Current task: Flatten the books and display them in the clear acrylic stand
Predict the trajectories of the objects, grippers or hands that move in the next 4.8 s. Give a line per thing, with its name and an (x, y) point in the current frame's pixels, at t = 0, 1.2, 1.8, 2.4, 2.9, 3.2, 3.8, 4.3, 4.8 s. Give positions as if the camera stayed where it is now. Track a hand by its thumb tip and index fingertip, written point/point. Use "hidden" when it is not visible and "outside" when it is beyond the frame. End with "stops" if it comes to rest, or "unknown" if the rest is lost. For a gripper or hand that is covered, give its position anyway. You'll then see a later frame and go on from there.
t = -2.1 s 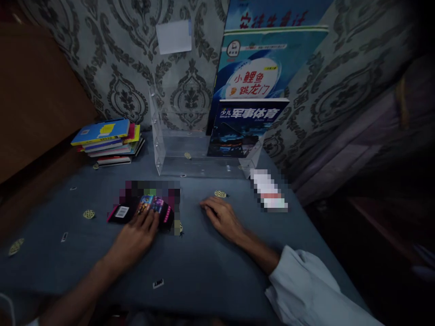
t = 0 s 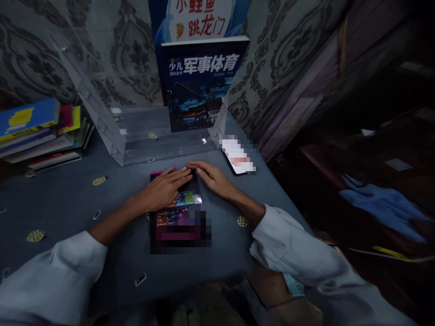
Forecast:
magenta and black encyclopedia book: (178, 208) (178, 207) (177, 206) (178, 206) (175, 238) (178, 252) (171, 198) (178, 194) (181, 194)
left hand: (174, 189)/(192, 178) (147, 201)/(160, 191) (165, 262)/(185, 251) (181, 228)/(193, 211) (161, 247)/(168, 221) (162, 273)/(169, 240) (136, 209)/(146, 192) (155, 187)/(153, 174) (153, 178)/(155, 158)
right hand: (196, 170)/(185, 164) (190, 180)/(183, 169) (188, 180)/(182, 170) (191, 182)/(181, 175) (208, 256)/(192, 226) (211, 276)/(194, 255) (210, 204)/(205, 202) (197, 176)/(201, 183) (162, 186)/(152, 179)

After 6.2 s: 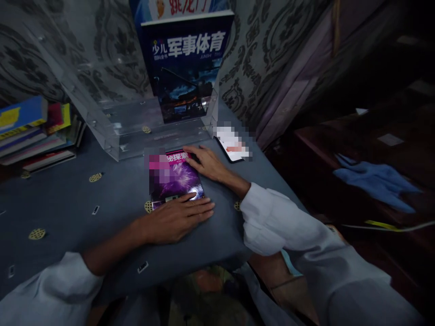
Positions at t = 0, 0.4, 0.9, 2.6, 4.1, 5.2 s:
magenta and black encyclopedia book: (176, 179) (177, 184) (176, 183) (177, 184) (178, 65) (188, 81)
left hand: (196, 223)/(216, 216) (151, 167)/(156, 154) (149, 167)/(156, 156) unknown
right hand: (185, 159)/(180, 148) (179, 163)/(173, 157) (164, 227)/(150, 213) (190, 184)/(188, 163) (211, 83)/outside (213, 84)/(209, 63)

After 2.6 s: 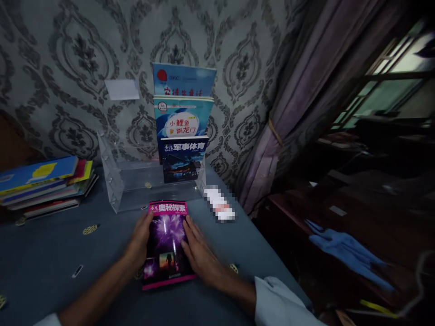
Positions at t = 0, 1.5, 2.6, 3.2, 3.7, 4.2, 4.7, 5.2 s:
magenta and black encyclopedia book: (168, 241) (179, 162) (185, 160) stops
right hand: (180, 243)/(180, 220) (197, 172)/(202, 143) (200, 165)/(198, 153) (197, 168)/(196, 157) stops

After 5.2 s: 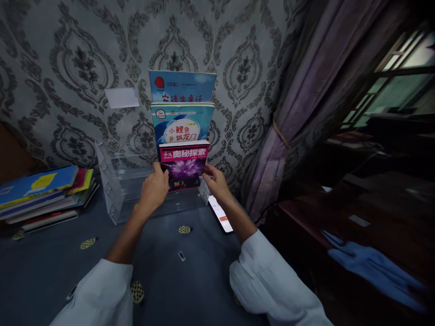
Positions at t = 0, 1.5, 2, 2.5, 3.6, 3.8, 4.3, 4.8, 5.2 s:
blue book with yellow heart: hidden (27, 189) (35, 189) (38, 197) (151, 286) (160, 269) stops
left hand: (166, 171)/(163, 169) (76, 183)/(59, 181) (75, 185)/(62, 183) (57, 214)/(57, 199) outside outside/(162, 308) outside/(165, 299) (145, 278)/(156, 238) (170, 260)/(177, 228)

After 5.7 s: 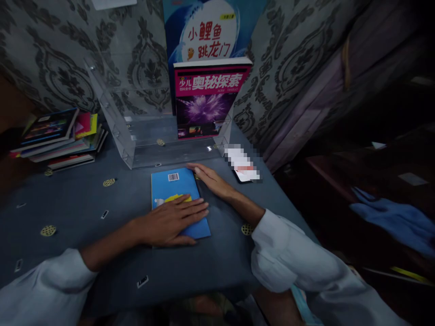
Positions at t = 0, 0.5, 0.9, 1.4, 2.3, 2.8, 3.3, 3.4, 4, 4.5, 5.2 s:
blue book with yellow heart: (178, 204) (178, 204) (177, 203) (178, 222) (175, 241) (177, 177) (187, 199) (187, 199) (182, 193) stops
left hand: (197, 245)/(212, 213) (195, 246)/(212, 232) (190, 249)/(210, 240) (171, 300)/(182, 235) (149, 282)/(165, 240) (160, 168)/(160, 159) (161, 185)/(163, 176) (163, 184)/(165, 176) (163, 177)/(166, 169) (162, 179)/(165, 173) (161, 178)/(165, 169)
right hand: (194, 167)/(183, 164) (186, 190)/(179, 179) (197, 211)/(184, 199) (203, 270)/(188, 231) (214, 266)/(197, 237) (200, 189)/(201, 195) (201, 192)/(206, 195) (200, 192)/(206, 195) (197, 187)/(200, 189) (163, 178)/(156, 167) (191, 167)/(186, 159)

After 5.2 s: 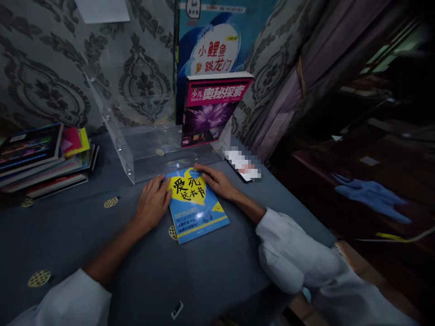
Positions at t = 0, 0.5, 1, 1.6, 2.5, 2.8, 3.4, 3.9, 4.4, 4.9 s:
left hand: (170, 190)/(171, 180) (185, 187)/(189, 176) (218, 228)/(232, 220) (207, 220)/(215, 210) (168, 188)/(172, 179) (169, 188)/(172, 180) (169, 188)/(172, 179) (170, 188)/(172, 179) (178, 203)/(173, 187) (179, 208)/(172, 191)
right hand: (200, 174)/(191, 167) (202, 172)/(193, 166) (204, 170)/(193, 166) (200, 180)/(190, 171) (187, 243)/(173, 237) (185, 221)/(174, 216) (201, 187)/(191, 177) (223, 231)/(210, 210) (220, 224)/(209, 211) (204, 205)/(197, 191)

